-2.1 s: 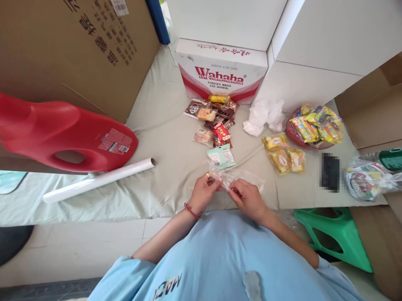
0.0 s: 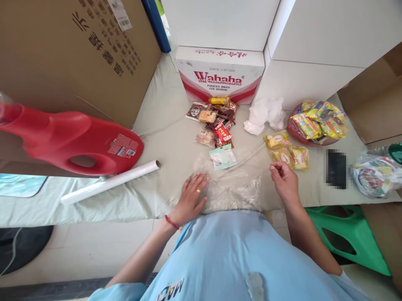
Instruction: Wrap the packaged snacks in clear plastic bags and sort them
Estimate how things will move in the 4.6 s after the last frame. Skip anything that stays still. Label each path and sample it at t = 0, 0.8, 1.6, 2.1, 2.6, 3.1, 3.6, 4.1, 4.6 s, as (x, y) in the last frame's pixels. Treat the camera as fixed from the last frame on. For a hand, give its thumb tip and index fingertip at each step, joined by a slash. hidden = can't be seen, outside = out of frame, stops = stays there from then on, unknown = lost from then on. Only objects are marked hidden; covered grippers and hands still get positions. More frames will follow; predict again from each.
clear plastic sheet: (231, 189) (238, 184) (236, 186) (239, 187) (238, 186) (231, 182) (231, 185) (229, 187) (227, 182)
mint green snack packet: (222, 157) (222, 157) (222, 157) (222, 157) (224, 155) (228, 99) (231, 179) (230, 174) (227, 171)
red snack packet: (222, 133) (222, 133) (218, 127) (217, 100) stops
clear-wrapped pinkish snack: (205, 137) (205, 137) (205, 137) (201, 137) (207, 130) stops
left hand: (204, 196)/(210, 180) (219, 184)/(221, 170) (222, 181)/(223, 166) (223, 188)/(223, 173) (222, 186)/(222, 171) (219, 174)/(218, 159) (217, 171)/(219, 158) (215, 171)/(218, 157) (210, 168)/(211, 154)
right hand: (270, 167)/(270, 167) (254, 152)/(251, 152) (217, 137)/(220, 136) (205, 139)/(202, 138) (219, 146)/(218, 146) (239, 99)/(238, 103) (230, 166)/(226, 169) (236, 183)/(224, 178) (232, 170)/(223, 169)

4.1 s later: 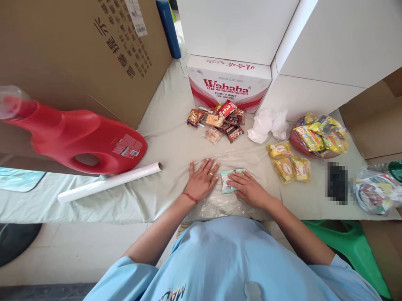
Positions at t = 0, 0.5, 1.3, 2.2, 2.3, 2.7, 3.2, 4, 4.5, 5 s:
clear plastic sheet: (230, 194) (229, 189) (230, 183) (229, 185) (230, 185) (229, 185) (229, 184) (227, 188) (235, 184) (232, 187)
mint green snack packet: (232, 181) (229, 178) (234, 176) (234, 176) (234, 176) (234, 176) (234, 176) (238, 182) (219, 136) (201, 136)
brown and white snack packet: hidden hidden (199, 107) (229, 137) stops
dark brown snack packet: hidden hidden hidden (231, 116) (230, 118) (231, 88) (219, 117) stops
right hand: (238, 190)/(225, 184) (234, 177)/(225, 175) (199, 100)/(201, 102) (235, 120)/(230, 105) (231, 114)/(228, 104) (233, 88)/(234, 85) (242, 109)/(239, 109) (239, 180)/(232, 171) (236, 127)/(236, 129) (234, 117)/(238, 114)

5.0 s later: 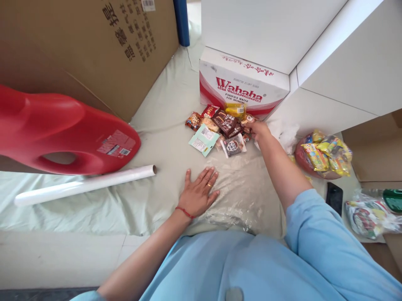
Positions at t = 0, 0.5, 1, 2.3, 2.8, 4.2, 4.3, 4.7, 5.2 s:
clear plastic sheet: (234, 201) (230, 203) (229, 205) (227, 208) (223, 192) (225, 190) (225, 189) (220, 188) (228, 188)
reddish-brown snack packet: (249, 123) (232, 188) (236, 191) (229, 191) (229, 191) (225, 190) (225, 190) (224, 187) (225, 186)
left hand: (219, 191)/(220, 173) (219, 193)/(219, 173) (217, 192)/(217, 174) (193, 219)/(200, 213) (184, 177)/(183, 172) (211, 177)/(207, 179) (216, 179)/(210, 179) (191, 182)/(190, 188) (227, 203)/(234, 194)
right hand: (242, 123)/(246, 120) (243, 193)/(241, 188) (242, 200)/(239, 193) (258, 226)/(254, 224) (258, 182)/(256, 180) (227, 189)/(222, 183) (226, 188)/(222, 180) (227, 183)/(225, 183) (228, 180)/(225, 181)

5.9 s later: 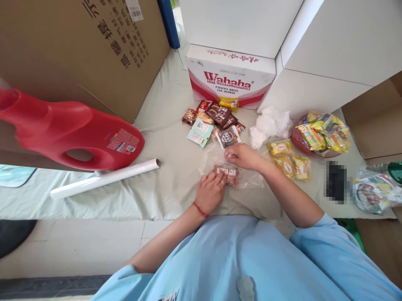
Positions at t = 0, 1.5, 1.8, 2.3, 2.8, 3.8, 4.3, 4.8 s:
clear plastic sheet: (234, 176) (233, 177) (234, 179) (218, 176) (230, 171) (264, 166) (270, 162) (270, 162)
clear plastic sheet: (258, 137) (258, 137) (258, 137) (258, 137) (258, 137) (258, 137) (258, 138) (250, 164)
reddish-brown snack packet: (227, 175) (226, 174) (226, 174) (218, 175) (230, 171) (264, 166) (270, 162) (270, 162)
left hand: (223, 184)/(227, 176) (229, 188)/(233, 180) (227, 189)/(231, 181) (218, 199)/(226, 190) (197, 193)/(201, 190) (232, 186)/(230, 184) (214, 188)/(213, 188) (227, 179)/(227, 179)
right hand: (226, 161)/(224, 160) (239, 184)/(233, 180) (250, 183)/(250, 181) (214, 171)/(211, 172) (220, 179)/(214, 178) (266, 162)/(262, 161) (265, 144)/(258, 142) (259, 164)/(259, 166)

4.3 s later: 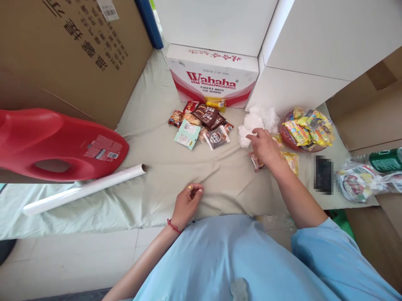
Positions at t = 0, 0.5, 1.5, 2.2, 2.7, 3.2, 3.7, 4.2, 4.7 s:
clear plastic sheet: (246, 136) (237, 163) (230, 192) (227, 179) (224, 163) (222, 161) (216, 159) (215, 181) (211, 176)
left hand: (203, 190)/(202, 190) (215, 181)/(216, 180) (216, 187)/(212, 187) (221, 191)/(211, 176) (210, 164)/(209, 167) (209, 164)/(208, 167) (212, 169)/(210, 170) (192, 181)/(189, 181) (178, 178)/(173, 177)
right hand: (253, 143)/(247, 140) (246, 163)/(247, 165) (243, 192)/(242, 188) (231, 190)/(235, 189) (234, 171)/(234, 174) (233, 173)/(233, 176) (218, 176)/(222, 167) (241, 179)/(241, 179) (243, 194)/(242, 193)

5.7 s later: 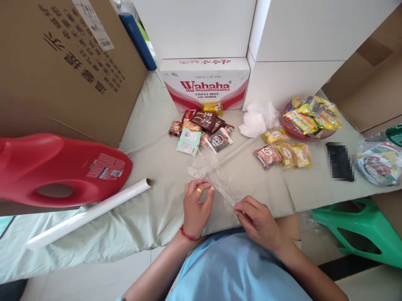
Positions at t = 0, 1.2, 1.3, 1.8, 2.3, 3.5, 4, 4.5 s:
clear plastic sheet: (221, 174) (218, 183) (223, 180) (230, 182) (228, 185) (235, 186) (232, 183) (230, 189)
brown and white snack packet: (218, 140) (218, 140) (218, 140) (218, 140) (218, 140) (216, 142) (226, 134) (220, 181)
left hand: (214, 188)/(215, 186) (181, 189)/(182, 186) (193, 183)/(198, 180) (199, 191)/(200, 179) (199, 192)/(201, 186) (211, 187)/(206, 168) (210, 186)/(206, 169) (206, 183)/(206, 168)
right hand: (239, 213)/(231, 214) (245, 172)/(245, 175) (247, 173)/(246, 175) (263, 184)/(262, 185) (244, 198)/(237, 198) (223, 141)/(216, 134) (229, 138)/(228, 137) (217, 150)/(216, 145)

